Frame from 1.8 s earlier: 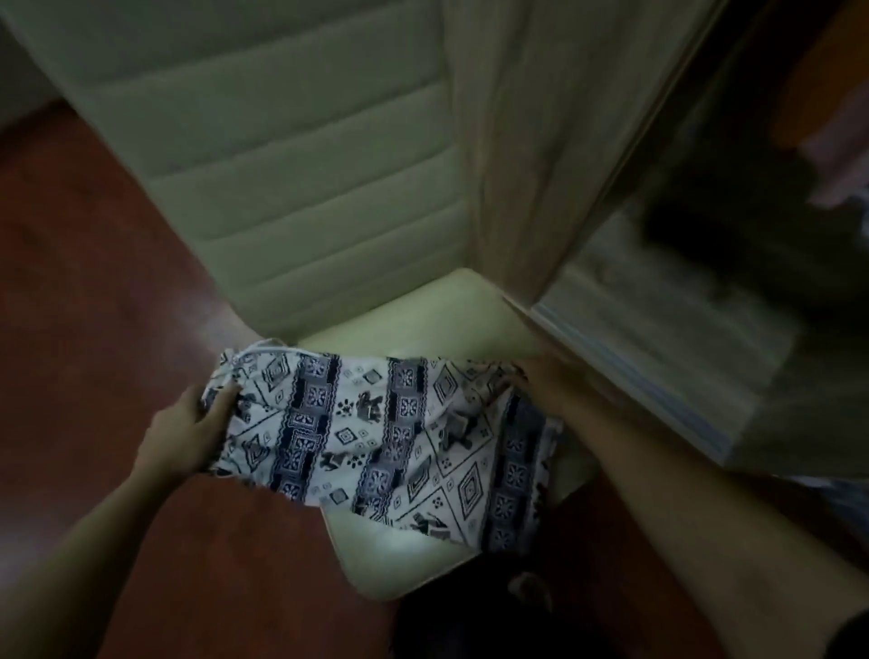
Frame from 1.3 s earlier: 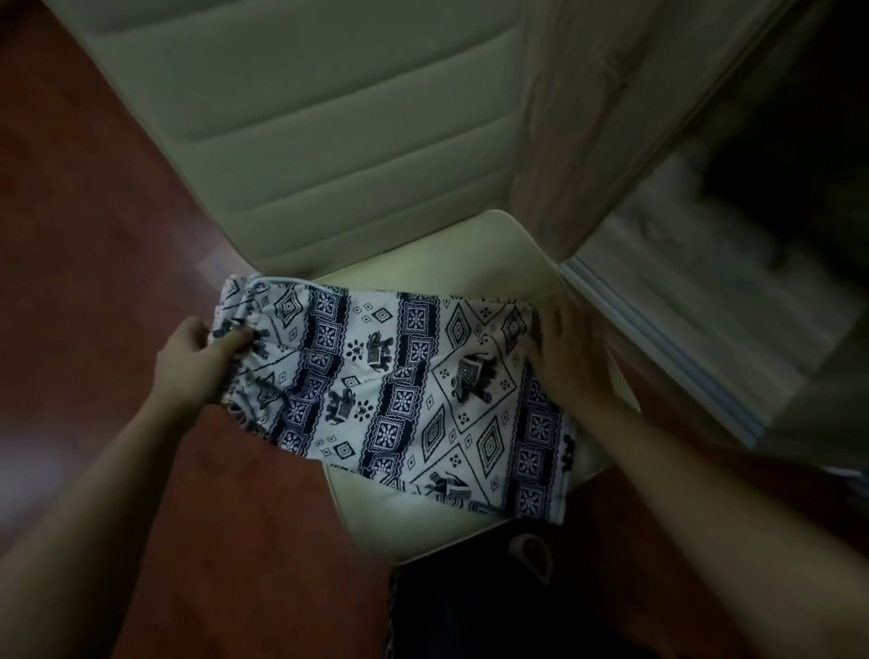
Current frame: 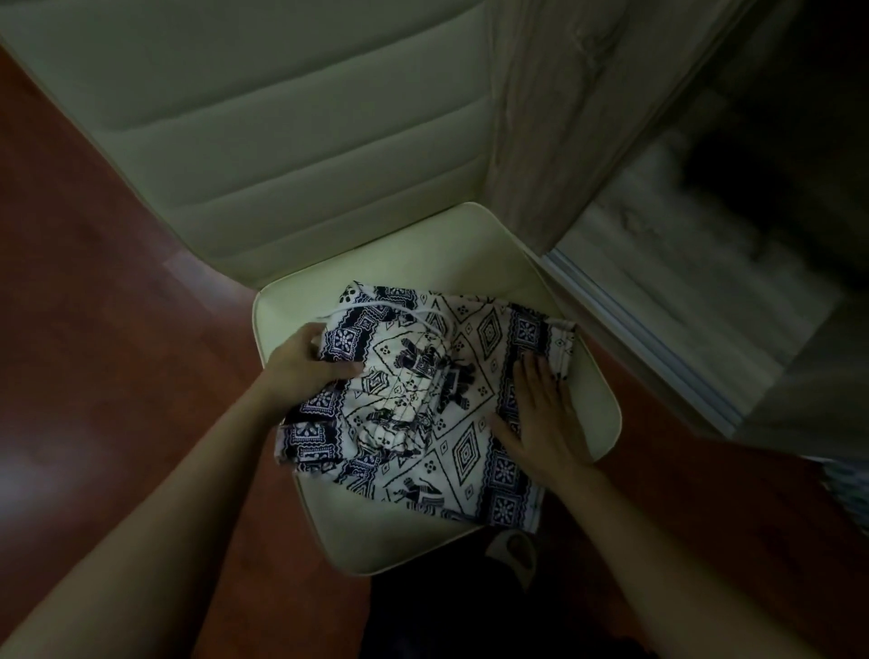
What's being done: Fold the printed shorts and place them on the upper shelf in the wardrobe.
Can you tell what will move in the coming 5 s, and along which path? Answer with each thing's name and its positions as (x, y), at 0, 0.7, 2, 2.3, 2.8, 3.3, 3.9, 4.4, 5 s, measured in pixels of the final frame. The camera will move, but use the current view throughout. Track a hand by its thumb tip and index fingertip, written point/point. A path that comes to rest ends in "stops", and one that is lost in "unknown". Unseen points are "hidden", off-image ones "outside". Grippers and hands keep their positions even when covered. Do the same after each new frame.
black and white elephant-print shorts: (428, 401) (425, 382) (456, 384) (456, 374) (447, 378) (537, 242) hidden hidden hidden
left hand: (366, 367)/(336, 332) (464, 436)/(486, 397) (352, 286)/(339, 308) (349, 289)/(322, 286) (394, 376)/(368, 368) (457, 206)/(418, 195) unknown
right hand: (488, 412)/(520, 358) (529, 340)/(515, 340) (568, 322)/(559, 331) (568, 329)/(599, 332) (502, 382)/(541, 373) (669, 243)/(713, 233) unknown

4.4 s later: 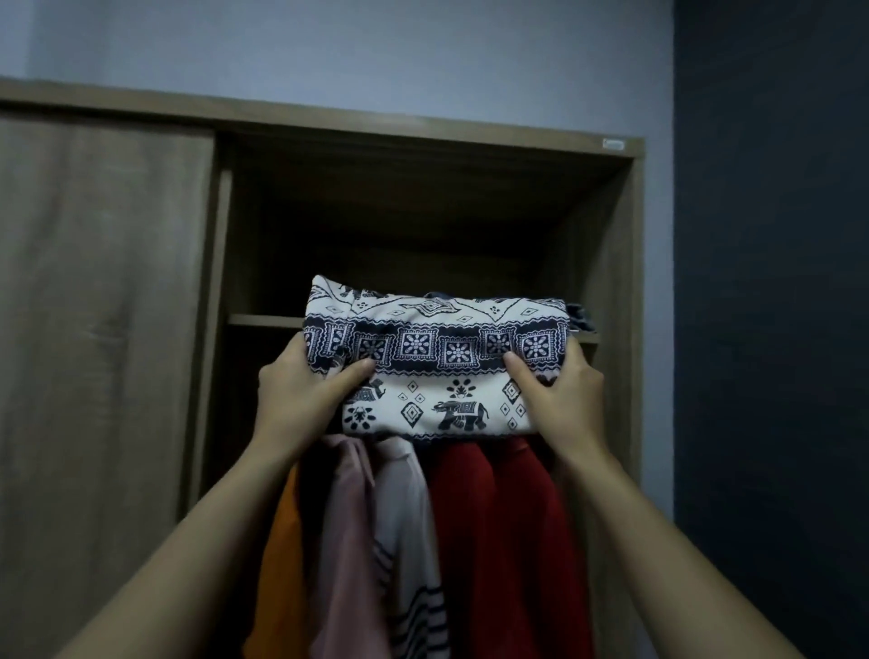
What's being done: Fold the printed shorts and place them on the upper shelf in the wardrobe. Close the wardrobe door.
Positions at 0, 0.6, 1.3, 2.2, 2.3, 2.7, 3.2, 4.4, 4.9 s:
black and white elephant-print shorts: (437, 361) (503, 263) (500, 293) (493, 318) hidden hidden hidden hidden hidden
wooden sliding wardrobe door: (95, 380) (95, 380) (95, 380) (95, 380) (95, 380) (95, 380) outside (182, 607) (360, 591)
left hand: (369, 363)/(340, 338) (459, 257)/(434, 249) (471, 264)/(442, 267) (336, 394)/(326, 357) (286, 464)/(278, 422) (131, 621)/(148, 559) (131, 639)/(142, 583) (298, 643)/(314, 587) (467, 644)/(481, 590)
right hand: (508, 352)/(534, 343) (549, 256)/(574, 254) (530, 274)/(544, 274) (360, 466)/(370, 430) (304, 557)/(314, 510) outside outside outside outside

